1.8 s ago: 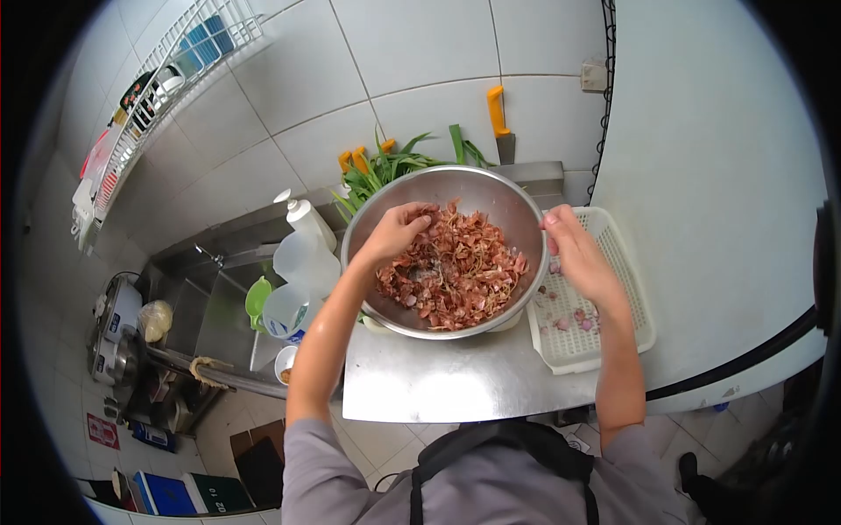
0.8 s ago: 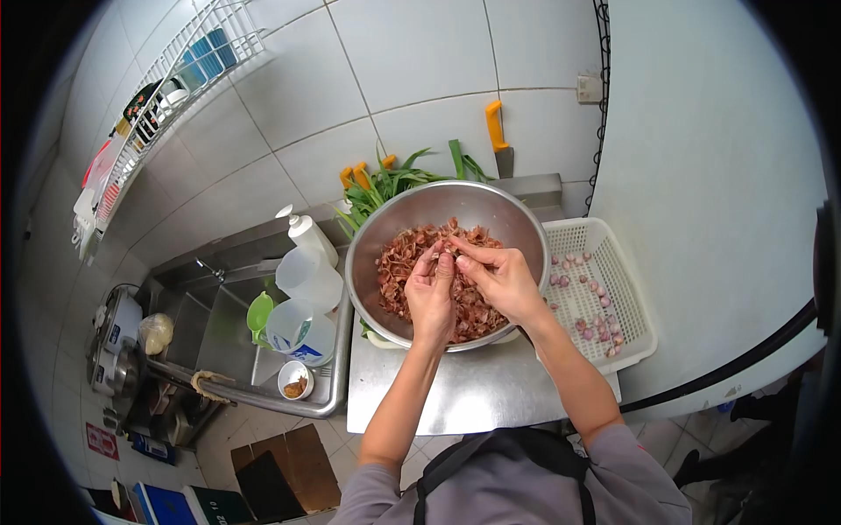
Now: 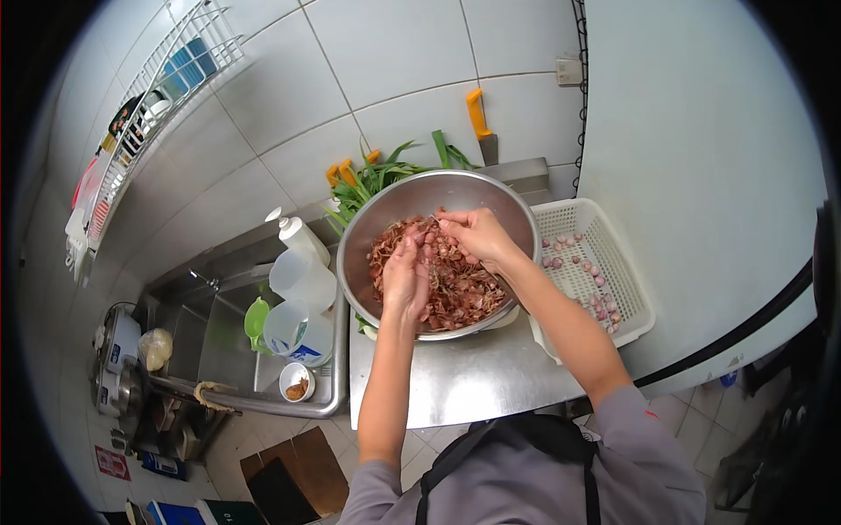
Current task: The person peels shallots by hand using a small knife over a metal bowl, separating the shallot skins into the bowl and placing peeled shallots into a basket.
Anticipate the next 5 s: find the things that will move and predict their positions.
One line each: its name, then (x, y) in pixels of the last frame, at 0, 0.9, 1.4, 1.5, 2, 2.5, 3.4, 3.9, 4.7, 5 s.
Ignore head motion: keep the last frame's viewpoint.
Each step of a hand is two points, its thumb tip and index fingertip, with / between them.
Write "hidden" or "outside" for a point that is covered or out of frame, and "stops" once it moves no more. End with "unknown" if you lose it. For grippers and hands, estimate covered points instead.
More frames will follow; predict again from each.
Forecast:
small knife with a dark brown handle: hidden hidden (476, 276) (477, 275) (484, 262) (476, 250) (487, 251) (493, 272) (495, 247) (483, 252)
small purple shallot: (420, 235) (427, 226) (427, 229) (428, 228) (417, 233) (430, 236) (442, 230) (433, 236) stops
left hand: (409, 237)/(416, 226) (421, 231)/(420, 224) (424, 232)/(426, 220) (422, 232)/(429, 219) (412, 235)/(411, 222) (420, 237)/(424, 225) (438, 236)/(433, 218) (437, 243)/(423, 223) stops
right hand: (444, 223)/(438, 217) (440, 238)/(434, 219) (440, 223)/(437, 226) (441, 223)/(438, 225) (452, 219)/(448, 221) (452, 240)/(439, 220) (466, 242)/(449, 217) (460, 248)/(440, 229) (468, 229)/(461, 214) (456, 244)/(440, 223)

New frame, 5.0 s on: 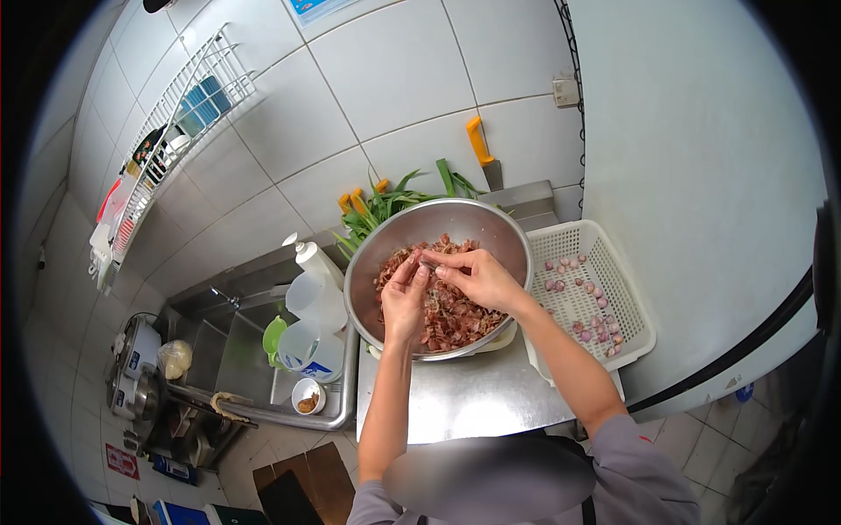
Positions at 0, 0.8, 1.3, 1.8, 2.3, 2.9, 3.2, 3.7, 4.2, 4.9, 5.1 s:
small knife with a dark brown handle: (467, 280) (485, 283) (480, 282) (494, 285) (476, 296) (476, 313) (494, 283) (462, 300) (465, 300) (546, 262) (549, 271)
small purple shallot: (423, 261) (424, 269) (425, 272) (426, 278) (426, 276) (421, 271) (408, 277) (416, 274) (414, 272) (543, 309) hidden
left hand: (424, 267)/(417, 250) (424, 274)/(416, 257) (420, 279)/(417, 260) (428, 281)/(406, 256) (423, 280)/(394, 256) (410, 277)/(407, 268) (397, 277)/(404, 264) (404, 278)/(411, 273) (403, 276)/(405, 268) (546, 312)/(547, 297) (562, 311)/(565, 297)
right hand: (440, 272)/(427, 253) (440, 277)/(424, 257) (447, 264)/(436, 254) (448, 280)/(433, 263) (444, 276)/(431, 270) (436, 272)/(426, 266) (457, 265)/(451, 255) (432, 286)/(418, 268) (433, 283)/(419, 267) (516, 227)/(502, 215) (519, 244)/(506, 232)

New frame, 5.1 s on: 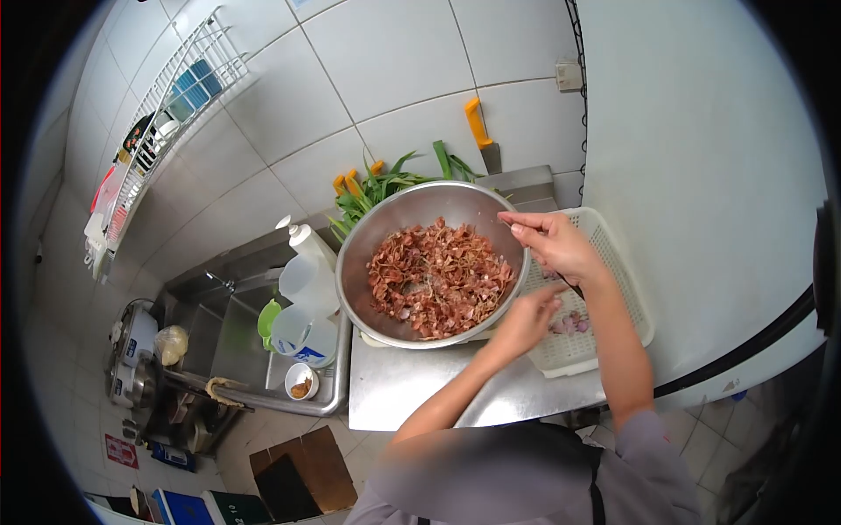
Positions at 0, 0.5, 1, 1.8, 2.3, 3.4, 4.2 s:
small knife with a dark brown handle: (547, 260) (529, 252) (535, 249) (511, 247) (534, 231) (501, 228) (492, 246)
left hand: (559, 301)/(563, 287) (435, 310)/(433, 270) (450, 276)/(463, 260) (445, 333)/(455, 289) (437, 330)/(454, 292) (421, 286)/(435, 277) (424, 264)/(423, 243)
right hand: (516, 230)/(502, 218) (496, 249)/(486, 240) (509, 247)/(500, 238) (475, 269)/(478, 250) (487, 253)/(492, 239) (471, 236)/(476, 238) (445, 246)/(453, 246)

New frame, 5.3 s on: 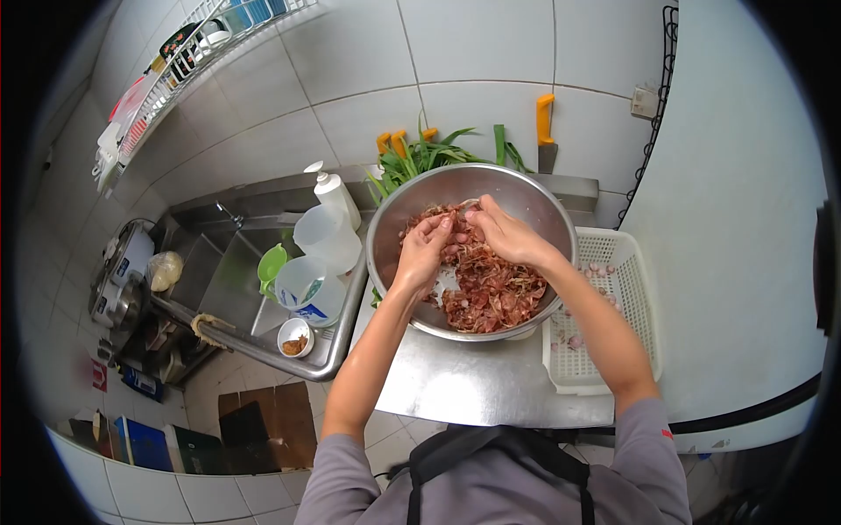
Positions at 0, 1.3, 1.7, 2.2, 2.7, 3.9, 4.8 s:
small knife with a dark brown handle: (515, 240) (505, 251) (489, 270) (505, 267) (519, 265) (511, 283) (504, 279)
small pale pink shallot: (453, 220) (456, 224) (435, 223) (421, 221) (434, 229) (466, 227) (453, 239)
left hand: (449, 220)/(455, 217) (452, 229)/(444, 213) (438, 237)/(428, 219) (421, 229)/(412, 212) (429, 232)/(429, 215) (465, 236)/(456, 212) (445, 245)/(445, 230)
right hand: (471, 214)/(478, 215) (469, 229)/(459, 220) (442, 215)/(437, 213) (422, 213)/(425, 214) (478, 216)/(474, 225) (483, 227)/(474, 222) (467, 259)/(461, 233)

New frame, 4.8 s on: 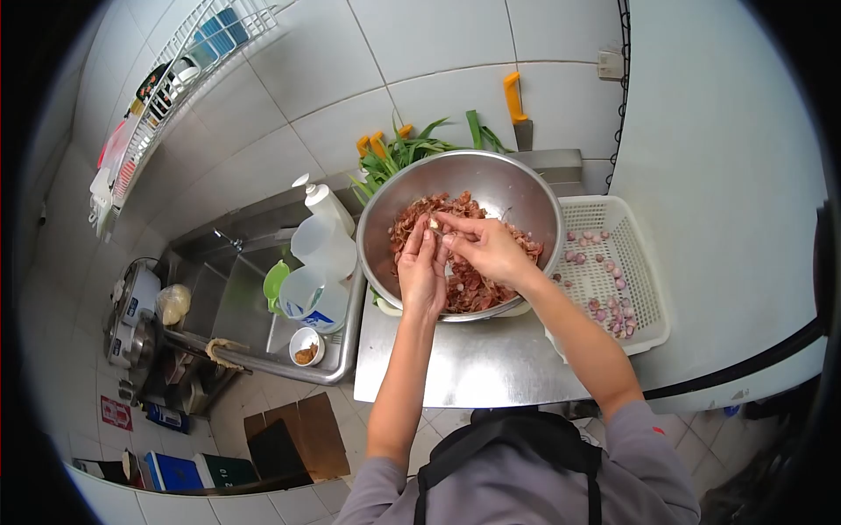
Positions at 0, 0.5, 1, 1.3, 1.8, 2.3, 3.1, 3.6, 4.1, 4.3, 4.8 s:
small knife with a dark brown handle: (488, 255) (478, 246) (484, 236) (507, 222) (476, 232) (483, 232) (487, 228) (490, 231) (492, 234) (488, 241) (491, 243)
left hand: (426, 231)/(426, 217) (427, 232)/(427, 219) (425, 224)/(429, 211) (412, 223)/(425, 218) (427, 227)/(438, 217) (426, 224)/(437, 215) (443, 233)/(435, 216) (445, 233)/(436, 219) (443, 233)/(434, 212) (435, 233)/(427, 213) (432, 235)/(421, 214)
right hand: (448, 240)/(440, 218) (445, 233)/(436, 220) (455, 216)/(445, 208) (476, 212)/(472, 198) (451, 235)/(439, 219) (455, 227)/(442, 210) (464, 231)/(450, 217) (460, 233)/(447, 218) (459, 232)/(447, 221) (457, 232)/(442, 222) (461, 248)/(447, 218)

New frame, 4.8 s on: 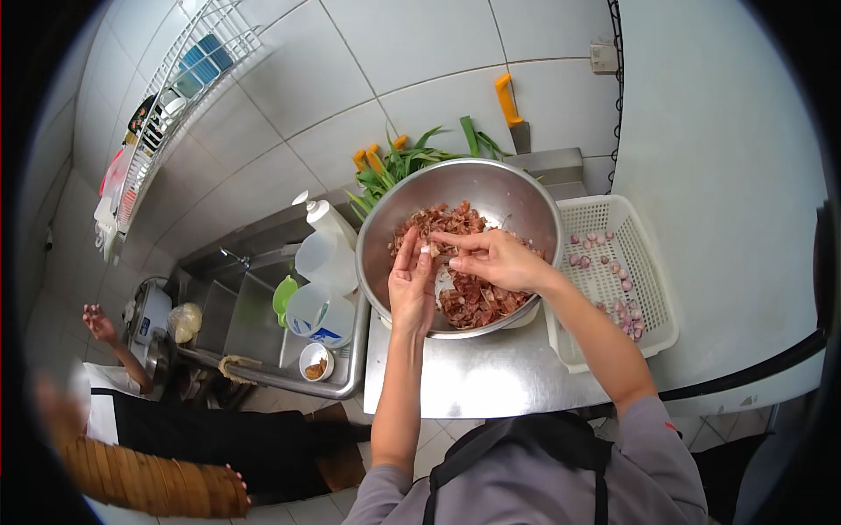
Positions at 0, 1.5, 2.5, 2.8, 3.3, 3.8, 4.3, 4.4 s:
small knife with a dark brown handle: (484, 260) (488, 279) (488, 282) (495, 296) (493, 265) (489, 287) (499, 293) (498, 281)
left hand: (425, 254)/(414, 231) (430, 261)/(403, 232) (436, 263)/(395, 233) (429, 261)/(396, 238) (425, 261)/(405, 238) (428, 270)/(400, 244) stops
right hand: (453, 268)/(437, 236) (449, 256)/(434, 248) (450, 269)/(439, 253) (450, 260)/(436, 251) (455, 255)/(446, 228) (447, 263)/(433, 251) (457, 254)/(444, 246) (461, 250)/(452, 241)

